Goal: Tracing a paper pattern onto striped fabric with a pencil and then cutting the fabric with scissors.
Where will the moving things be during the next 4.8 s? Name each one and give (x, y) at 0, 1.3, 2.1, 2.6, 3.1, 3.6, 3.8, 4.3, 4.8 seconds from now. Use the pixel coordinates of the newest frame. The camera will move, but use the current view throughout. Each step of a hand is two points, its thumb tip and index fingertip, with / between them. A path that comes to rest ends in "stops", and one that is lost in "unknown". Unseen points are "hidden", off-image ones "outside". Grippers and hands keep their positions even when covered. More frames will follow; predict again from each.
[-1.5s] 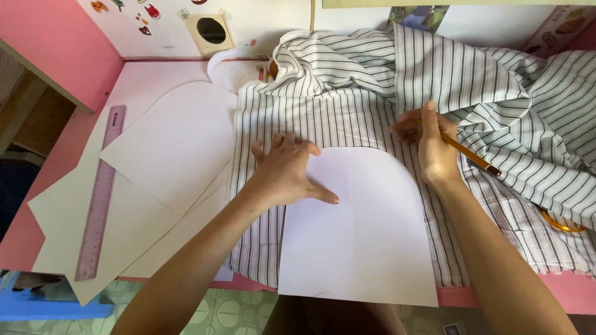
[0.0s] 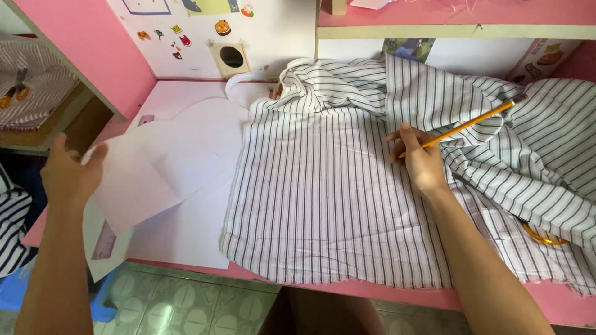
orange pencil: (463, 127) (248, 123) (198, 130) stops
orange-handled scissors: (538, 234) (538, 234) (527, 217) (521, 206) (537, 214) (496, 197) (501, 178) (510, 140) (553, 167)
white striped fabric: (382, 172) (382, 172) (382, 172) (382, 172) (382, 172) (409, 181) (418, 179) (425, 157) (435, 168)
left hand: (102, 146)/(61, 135) (239, 146)/(233, 123) (239, 133)/(243, 119) (232, 143)/(236, 129) (237, 144)/(241, 139) (260, 163)/(232, 173) (260, 161)/(245, 156) (276, 152)/(270, 147) (343, 217)/(347, 216)
right hand: (405, 123)/(389, 143) (373, 151)/(375, 142) (475, 183)/(474, 190) (532, 237)/(540, 199) (558, 229)/(524, 213) (507, 219)/(495, 186) (507, 194)/(498, 165) (509, 155)/(511, 130) (549, 176)/(552, 152)

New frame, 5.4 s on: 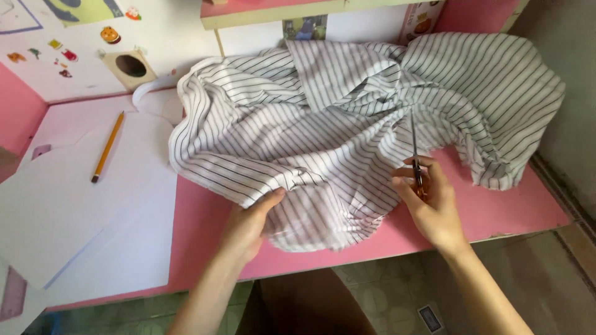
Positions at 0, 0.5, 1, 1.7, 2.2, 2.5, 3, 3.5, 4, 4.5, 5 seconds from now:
orange-handled scissors: (417, 167) (405, 167) (400, 219) outside outside outside outside outside outside outside outside
white striped fabric: (345, 135) (312, 155) (305, 166) (311, 188) (310, 195) (308, 198) (307, 195) (305, 196) stops
left hand: (288, 186)/(277, 182) (202, 283)/(189, 267) (264, 293)/(268, 299) (279, 309)/(283, 316) (278, 313)/(283, 306) (278, 313)/outside (277, 309)/(282, 303) (277, 310)/(282, 304) (280, 313)/(285, 306) (279, 312)/(284, 307) (277, 312)/(283, 311)
right hand: (395, 182)/(403, 161) (410, 186)/(403, 157) (391, 245)/(389, 214) outside outside outside outside outside outside outside/(299, 332) outside/(309, 334)

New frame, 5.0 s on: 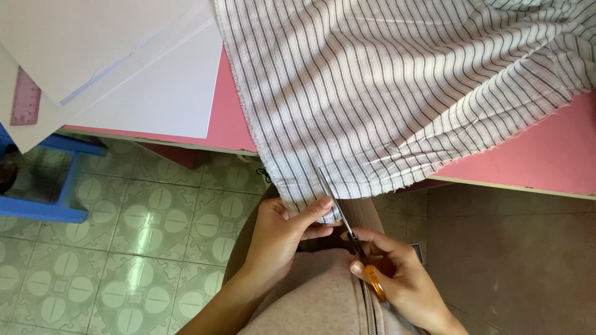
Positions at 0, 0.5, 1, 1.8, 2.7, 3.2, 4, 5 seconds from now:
white striped fabric: (385, 82) (384, 79) (386, 77) (377, 85) (373, 88) (373, 89) (374, 88) (382, 73)
left hand: (326, 202)/(329, 204) (310, 182)/(322, 180) (315, 188)/(318, 184) (326, 198)/(330, 196) (326, 199)/(330, 197) (326, 199)/(329, 199) (326, 199)/(329, 198) (320, 172)/(318, 159)
right hand: (350, 263)/(343, 234) (352, 264)/(345, 238) (359, 255)/(343, 223) (359, 249)/(347, 213) (353, 249)/(343, 215) (352, 249)/(342, 214) (352, 252)/(343, 217) (369, 250)/(348, 221)

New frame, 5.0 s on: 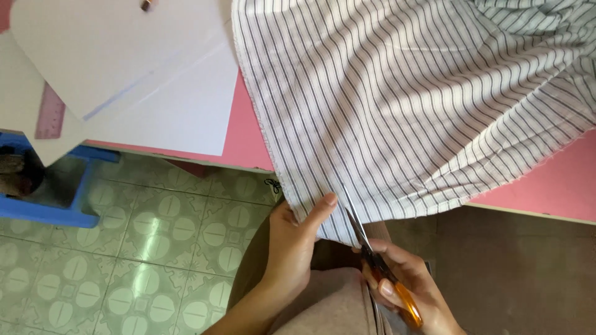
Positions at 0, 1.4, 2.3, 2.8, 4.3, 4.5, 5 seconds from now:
orange-handled scissors: (371, 256) (359, 252) (363, 249) (364, 246) (366, 253) stops
white striped fabric: (400, 102) (406, 96) (407, 98) (408, 93) (388, 113) stops
left hand: (335, 198)/(332, 184) (307, 194)/(308, 238) (335, 197)/(328, 227) (333, 191)/(332, 222) (332, 198)/(330, 225) (332, 199)/(332, 224) (327, 199)/(327, 222)
right hand: (382, 281)/(360, 247) (368, 278)/(343, 247) (370, 274)/(342, 247) (369, 273)/(341, 242) (373, 282)/(349, 241) (371, 285)/(353, 241) (366, 275)/(339, 250)

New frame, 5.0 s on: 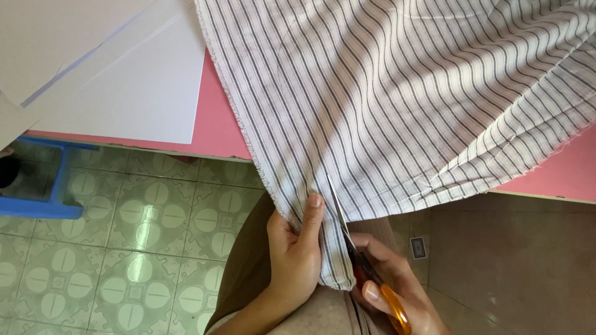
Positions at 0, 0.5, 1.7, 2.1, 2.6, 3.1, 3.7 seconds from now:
white striped fabric: (386, 96) (387, 95) (376, 108) stops
left hand: (316, 197)/(318, 222) (326, 200)/(326, 207) (318, 202)/(325, 196) (316, 201)/(324, 200) (315, 201)/(322, 214) (315, 201)/(323, 207) (314, 201)/(322, 202)
right hand: (363, 285)/(331, 249) (369, 281)/(340, 245) (365, 285)/(354, 238) (363, 287)/(346, 239) stops

